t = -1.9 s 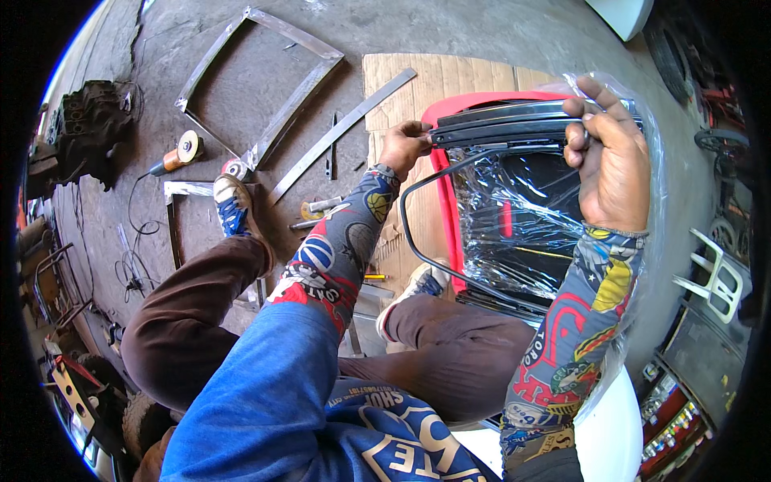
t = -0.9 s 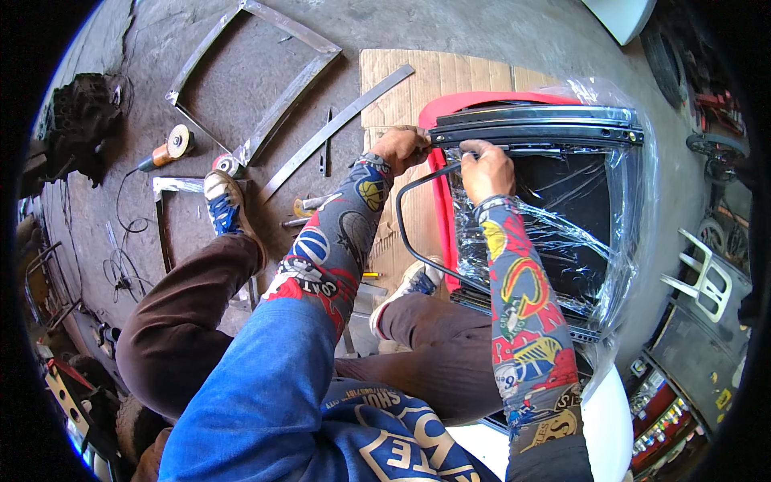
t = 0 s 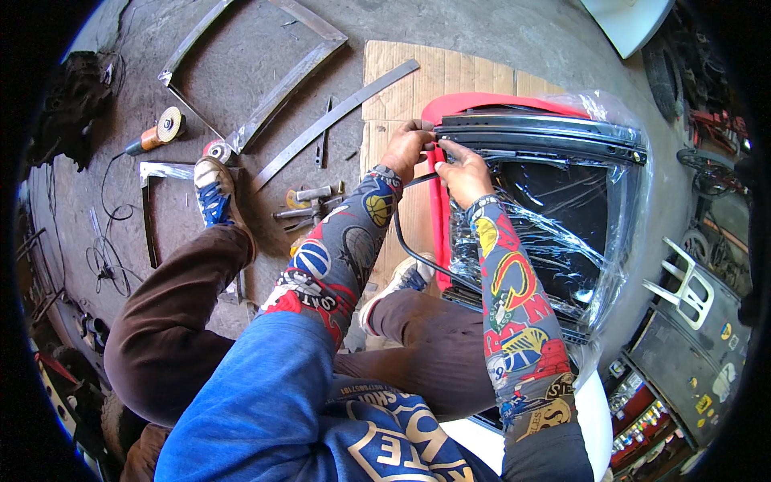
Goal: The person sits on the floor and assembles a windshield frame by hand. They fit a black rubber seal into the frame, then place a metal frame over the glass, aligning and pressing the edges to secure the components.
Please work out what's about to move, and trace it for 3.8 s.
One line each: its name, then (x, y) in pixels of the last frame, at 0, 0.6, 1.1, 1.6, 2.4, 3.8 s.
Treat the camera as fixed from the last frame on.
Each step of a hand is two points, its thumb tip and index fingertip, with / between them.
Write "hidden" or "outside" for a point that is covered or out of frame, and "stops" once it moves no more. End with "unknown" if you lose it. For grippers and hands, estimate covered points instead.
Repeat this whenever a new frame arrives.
black metal seat slider rail: (542, 142) (545, 142) (542, 143) (543, 147) (545, 142) (505, 96)
left hand: (432, 135)/(433, 127) (435, 142)/(436, 131) (438, 139)/(439, 142) (439, 146)/(445, 144) (453, 133)/(442, 141) (425, 125)/(423, 133)
right hand: (439, 163)/(442, 142) (450, 139)/(450, 133) (453, 142)/(456, 134) (451, 140)/(453, 134) (532, 158)/(526, 146) (430, 203)/(446, 182)

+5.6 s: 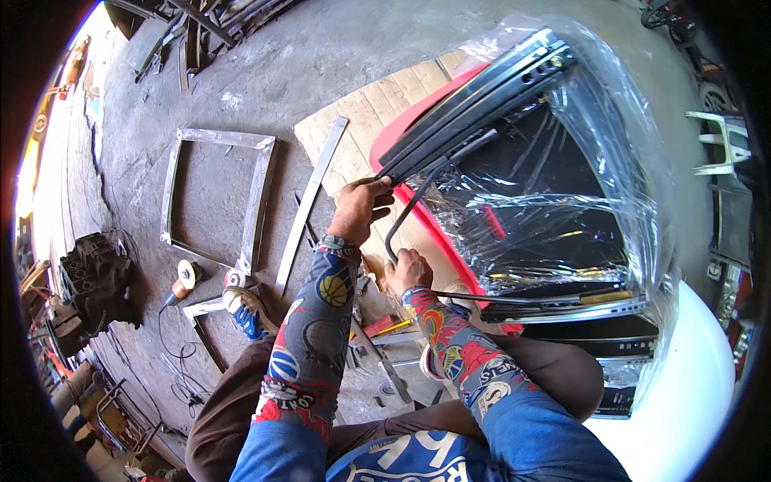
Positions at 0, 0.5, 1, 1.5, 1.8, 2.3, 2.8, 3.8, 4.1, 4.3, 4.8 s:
black metal seat slider rail: (476, 118) (478, 115) (475, 116) (474, 115) (478, 120) (469, 120) (471, 99) stops
black U-shaped seat release bar: (398, 265) (399, 244) (402, 242) (400, 242) (400, 250) (402, 246) (399, 245) (386, 250) stops
left hand: (386, 178)/(391, 183) (384, 173)/(390, 178) (389, 174)/(391, 180) (389, 172)/(393, 181) (389, 171)/(390, 180) (387, 168)/(392, 180) (354, 276)/(342, 283) outside outside (533, 5)/outside (520, 5)/outside
right hand: (387, 264)/(401, 259) (389, 228)/(393, 218) (395, 226)/(396, 216) (389, 228)/(395, 214) (387, 235)/(399, 220) (395, 232)/(400, 218) (393, 236)/(397, 222) (384, 226)/(384, 219) (384, 231)/(388, 219) stops

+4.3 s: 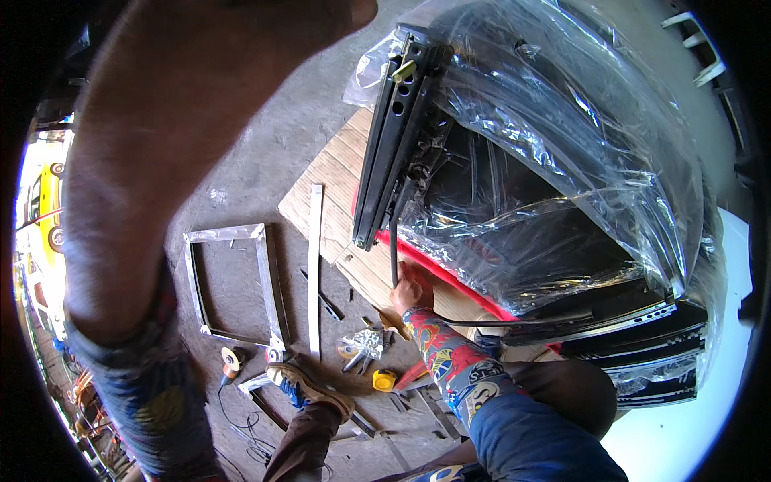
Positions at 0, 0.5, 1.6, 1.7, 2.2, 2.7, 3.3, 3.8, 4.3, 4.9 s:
black metal seat slider rail: (389, 139) (389, 139) (389, 139) (389, 139) (389, 139) (389, 139) (389, 139) (409, 89) (394, 188) (399, 174)
black U-shaped seat release bar: (404, 299) (403, 299) (415, 288) (416, 286) (418, 286) (419, 285) (425, 284) (405, 297) stops
metal hammer: hidden hidden (321, 318) (330, 325) (321, 338) stops
left hand: (325, 29)/outside (317, 41)/(306, 13) (328, 332)/(329, 328) (335, 337)/(335, 333) (343, 343)/(339, 339) (369, 350)/(358, 347) (380, 304)/(374, 297) (429, 90)/(371, 114) (431, 68)/(400, 85) (381, 159)/(360, 167)
right hand: (398, 280)/(397, 269) (397, 282)/(397, 267) (406, 275)/(409, 260) (407, 273)/(410, 257) (410, 270)/(407, 261) (409, 269)/(407, 262) (417, 269)/(416, 257) (401, 280)/(401, 265) (401, 277)/(400, 266) (404, 280)/(406, 263)

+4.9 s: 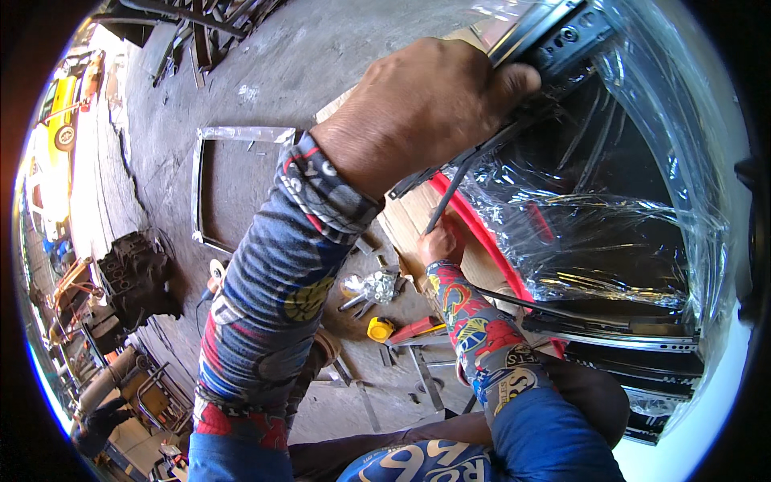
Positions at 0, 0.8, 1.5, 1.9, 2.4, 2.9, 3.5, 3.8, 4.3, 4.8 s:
black metal seat slider rail: (506, 108) (469, 137) stops
black U-shaped seat release bar: (432, 246) (442, 247) (441, 243) (417, 251) stops
small brass bolt: hidden hidden (340, 275) (278, 330) (237, 440) (211, 432) (252, 428) (257, 442) (265, 461) (259, 446)
left hand: (500, 83)/(463, 85) (419, 197)/(403, 190) (345, 279)/(340, 270) (272, 338)/(269, 327) (235, 462)/(235, 449) (220, 456)/(213, 435) (260, 447)/(252, 424) (238, 457)/(226, 432) (257, 473)/(260, 456) (263, 454)/(258, 441)
right hand: (429, 228)/(436, 211) (441, 225)/(441, 215) (429, 227)/(442, 218) (329, 298)/(325, 297) (244, 435)/(244, 418) (222, 432)/(223, 416) (262, 432)/(265, 416) (233, 440)/(237, 431) (283, 475)/(295, 454) (543, 128)/(559, 95)

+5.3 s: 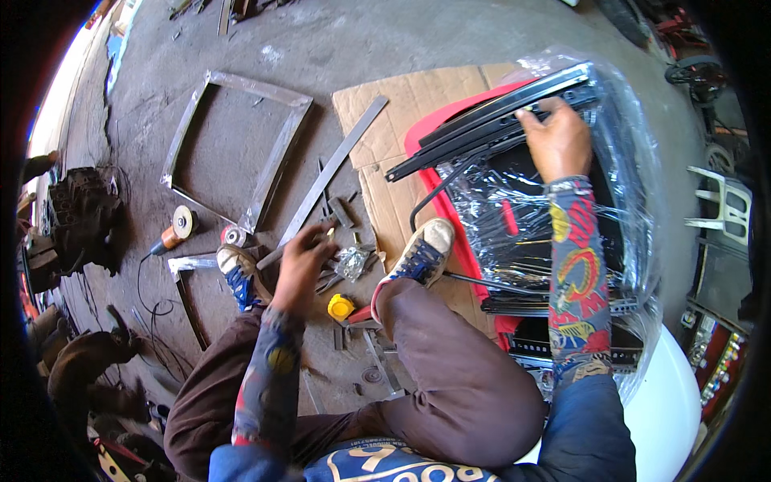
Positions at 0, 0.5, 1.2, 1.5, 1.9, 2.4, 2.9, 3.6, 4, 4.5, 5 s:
black metal seat slider rail: (488, 130) (487, 137) (479, 139) (476, 139) (476, 139) (475, 140) (473, 138) (476, 135) stops
small brass bolt: (329, 234) (382, 180) hidden hidden hidden hidden hidden hidden hidden hidden hidden
left hand: (332, 240)/(334, 227) (382, 173)/(382, 173) (391, 182)/(397, 181) (395, 182)/(403, 178) (393, 180)/(401, 178) (392, 183)/(399, 180) (386, 170)/(396, 174) (391, 180)/(399, 174) (383, 168)/(399, 171) (388, 165)/(403, 171) (395, 172)/(406, 174)

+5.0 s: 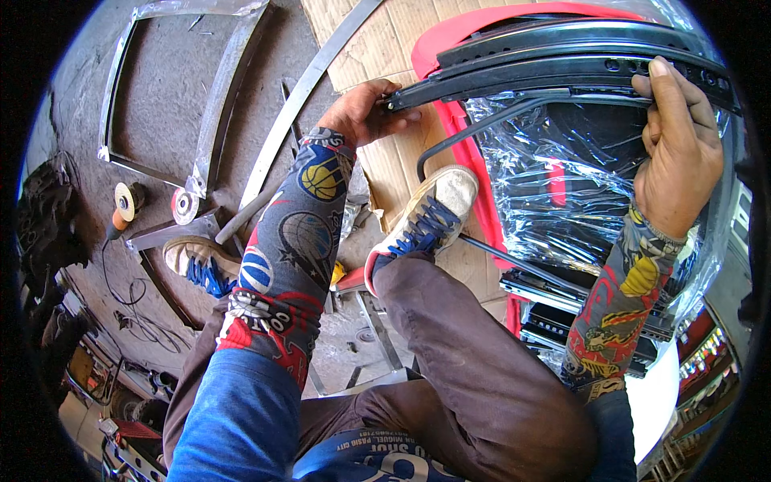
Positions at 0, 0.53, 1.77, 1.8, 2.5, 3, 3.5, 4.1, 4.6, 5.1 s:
black metal seat slider rail: (557, 75) (574, 69) (609, 73) (608, 74) (616, 66) (609, 70) stops
left hand: (395, 94)/(411, 97) (385, 93)/(401, 105) (418, 91)/(412, 118) (420, 90)/(413, 118) (430, 85)/(428, 113) (423, 92)/(421, 116) (383, 72)/(392, 118) (252, 261)/(265, 274) (281, 413)/(271, 394) outside/(239, 478)

